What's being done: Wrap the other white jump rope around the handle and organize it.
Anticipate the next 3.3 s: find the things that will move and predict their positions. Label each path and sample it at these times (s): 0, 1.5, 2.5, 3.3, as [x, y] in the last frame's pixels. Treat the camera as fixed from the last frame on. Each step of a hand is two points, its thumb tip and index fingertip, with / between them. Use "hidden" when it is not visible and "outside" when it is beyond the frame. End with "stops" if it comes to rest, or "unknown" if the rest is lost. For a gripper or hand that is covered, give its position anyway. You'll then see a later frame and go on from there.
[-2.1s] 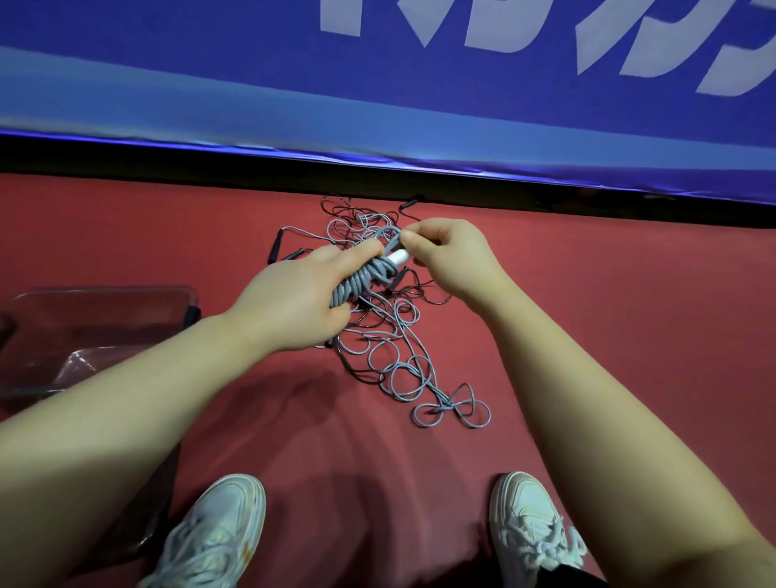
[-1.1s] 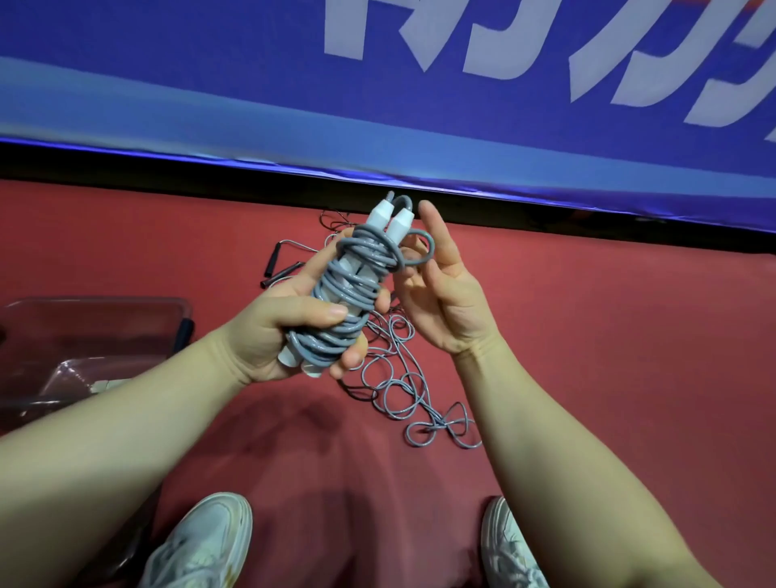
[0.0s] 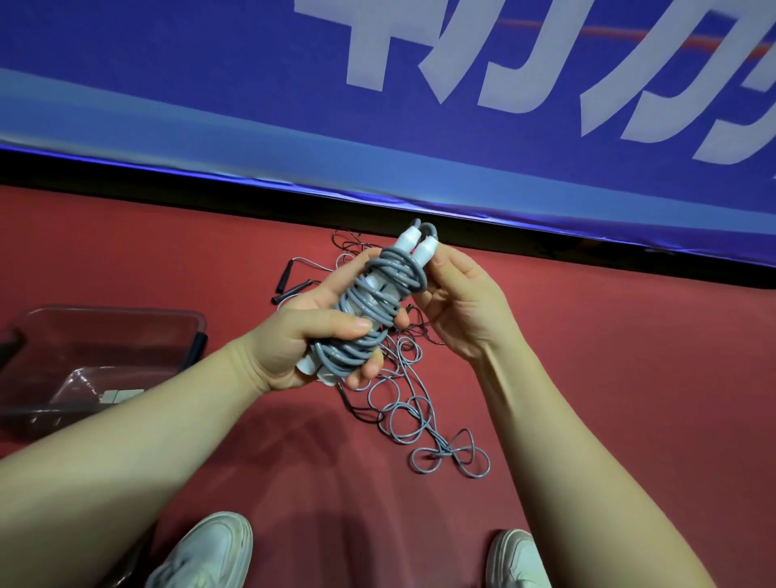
gray jump rope with white handles: [370, 304] [380, 297] [376, 311] [368, 321]
left hand: [372, 334]/[397, 253] [367, 325]/[412, 261] [361, 331]/[406, 262] [352, 329]/[391, 296]
right hand: [425, 256]/[404, 261] [432, 256]/[450, 247] [417, 287]/[414, 263] [408, 296]/[409, 295]

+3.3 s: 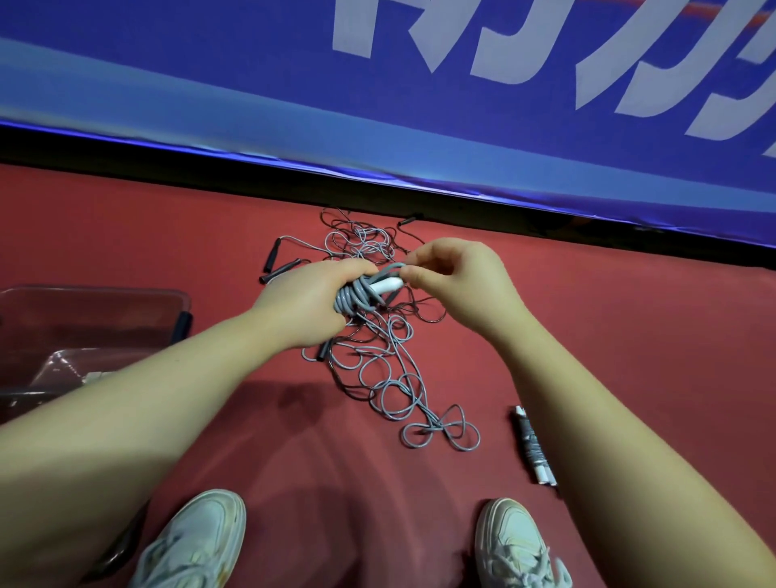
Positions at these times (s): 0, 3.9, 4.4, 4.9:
gray jump rope with white handles: [358, 296] hidden [331, 345] [360, 315]

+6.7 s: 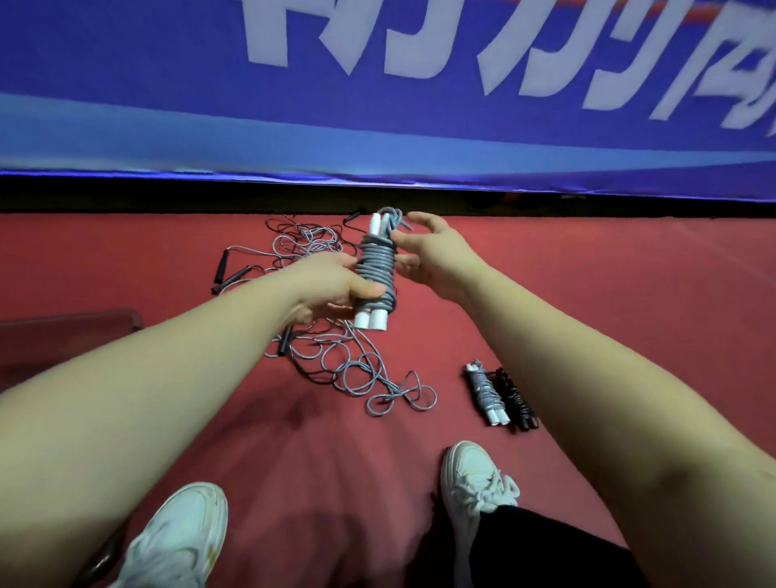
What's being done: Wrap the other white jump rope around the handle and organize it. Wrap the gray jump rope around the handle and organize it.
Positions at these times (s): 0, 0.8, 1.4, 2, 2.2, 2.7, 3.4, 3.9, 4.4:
gray jump rope with white handles: [377, 269] [451, 396] [455, 413] [463, 402] stops
gray jump rope with black handles: [363, 362] [363, 362] [363, 362] [363, 362] [363, 362] [364, 368] [348, 219] [328, 133] [357, 176]
left hand: [379, 298]/[384, 285] [471, 407]/[462, 399] [457, 426]/[457, 423] [312, 368]/[313, 370] [301, 362]/[303, 363] [318, 384]/[320, 389] [346, 304]/[309, 249] [329, 241]/[281, 210] [325, 287]/[322, 280]
right hand: [388, 234]/[399, 216] [459, 379]/[465, 369] [471, 383]/[470, 380] [372, 353]/[374, 344] [365, 368]/[386, 347] [385, 408]/[400, 399] [360, 201]/[374, 214] [353, 114]/[350, 136] [409, 141]/[398, 155]

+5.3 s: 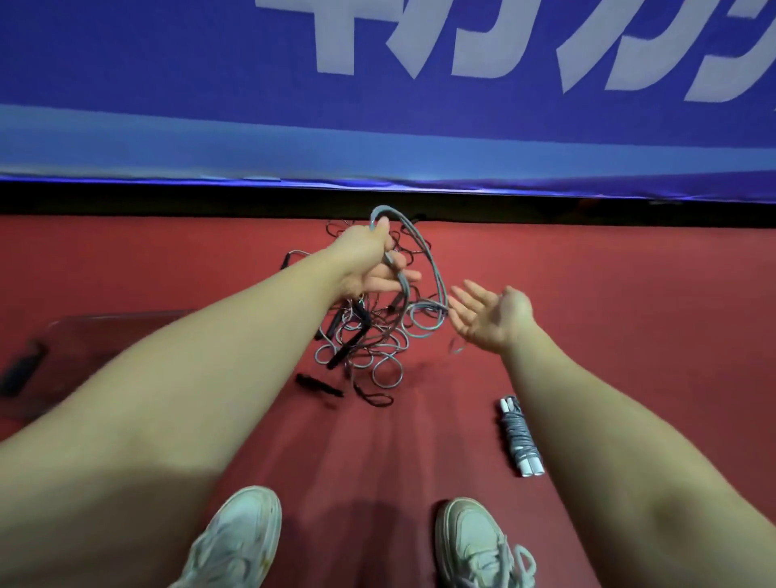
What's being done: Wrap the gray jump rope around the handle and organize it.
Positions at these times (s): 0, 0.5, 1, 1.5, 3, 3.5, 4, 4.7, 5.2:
gray jump rope with black handles: [398, 261] [396, 181] [377, 177] [388, 300] [353, 295] [353, 279] [362, 272] [378, 259] [381, 314]
left hand: [384, 219]/[390, 244] [324, 109]/[346, 129] [355, 320]/[360, 304] [404, 347]/[395, 322] [347, 244]/[345, 267] [327, 224]/[334, 238] [354, 225]/[348, 227] [395, 236]/[386, 240] [367, 331]/[370, 288]
right hand: [494, 289]/[457, 282] [428, 245]/[424, 274] [397, 168]/[396, 187] [424, 190]/[422, 194] [405, 272]/[407, 300] [369, 306]/[388, 318] [369, 327]/[385, 317] [388, 315]/[400, 322] [421, 306]/[424, 301]

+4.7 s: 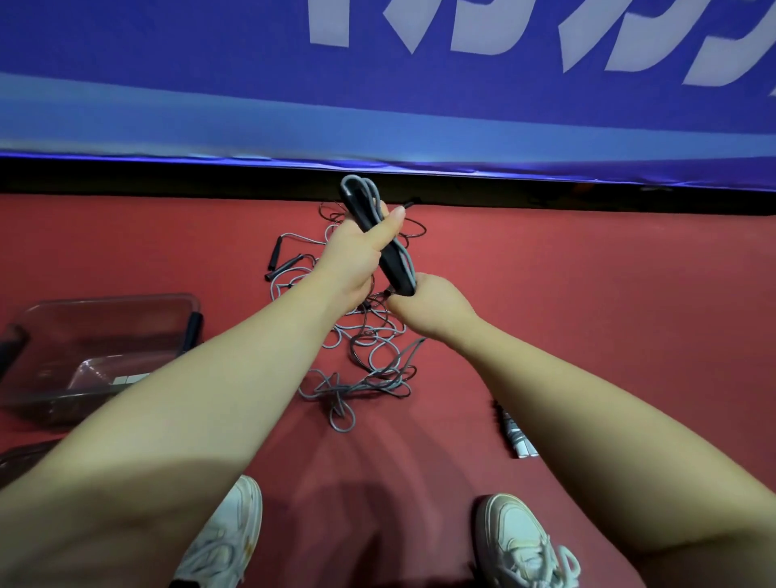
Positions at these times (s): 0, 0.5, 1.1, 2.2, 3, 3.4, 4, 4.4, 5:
gray jump rope with black handles: [383, 240] [386, 298] [393, 299] [363, 307] [355, 325] [369, 348] [334, 271] [358, 277] [343, 304]
left hand: [402, 216]/[393, 219] [377, 314]/[375, 271] [378, 305]/[369, 283] [376, 317]/[339, 305] unknown
right hand: [392, 298]/[405, 305] [426, 289]/[428, 284] [411, 287]/[409, 277] [398, 271]/[413, 284] [382, 324]/[374, 331] [387, 325]/[413, 329] [374, 269]/[383, 297] [381, 291]/[369, 296] [364, 288]/[390, 306]

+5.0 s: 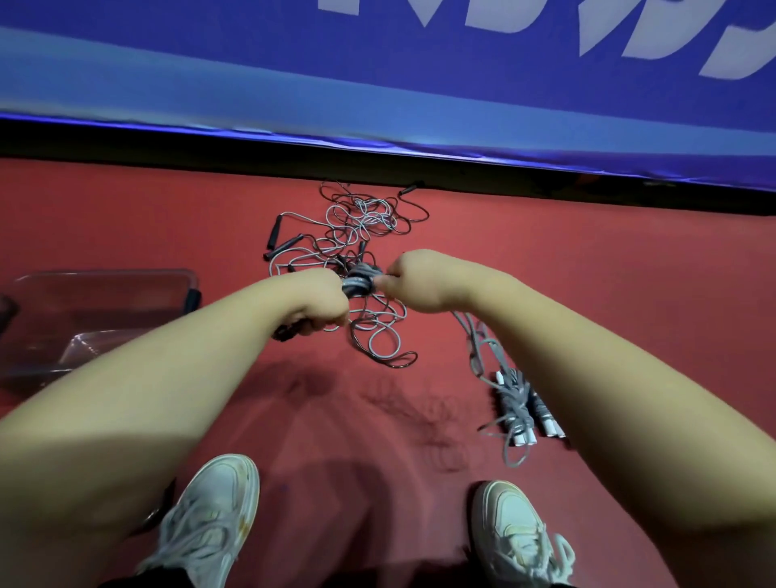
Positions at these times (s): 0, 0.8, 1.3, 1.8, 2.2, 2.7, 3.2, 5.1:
gray jump rope with black handles: [350, 286] [374, 300] [363, 307] [335, 259] [329, 249] [331, 212] [384, 335] [388, 326]
left hand: [338, 320]/[334, 317] [378, 356]/[377, 324] [331, 324]/[325, 343] [343, 294]/[337, 266] [336, 271]/[334, 266] [353, 230]/[350, 233] [368, 365]/[346, 349] [368, 349]/[362, 347]
right hand: [374, 270]/[400, 290] [405, 309]/[412, 320] [371, 287]/[401, 293] [369, 254]/[385, 275] [361, 244]/[371, 265] [374, 251]/[382, 275] [397, 297]/[401, 295] [420, 288]/[421, 298]

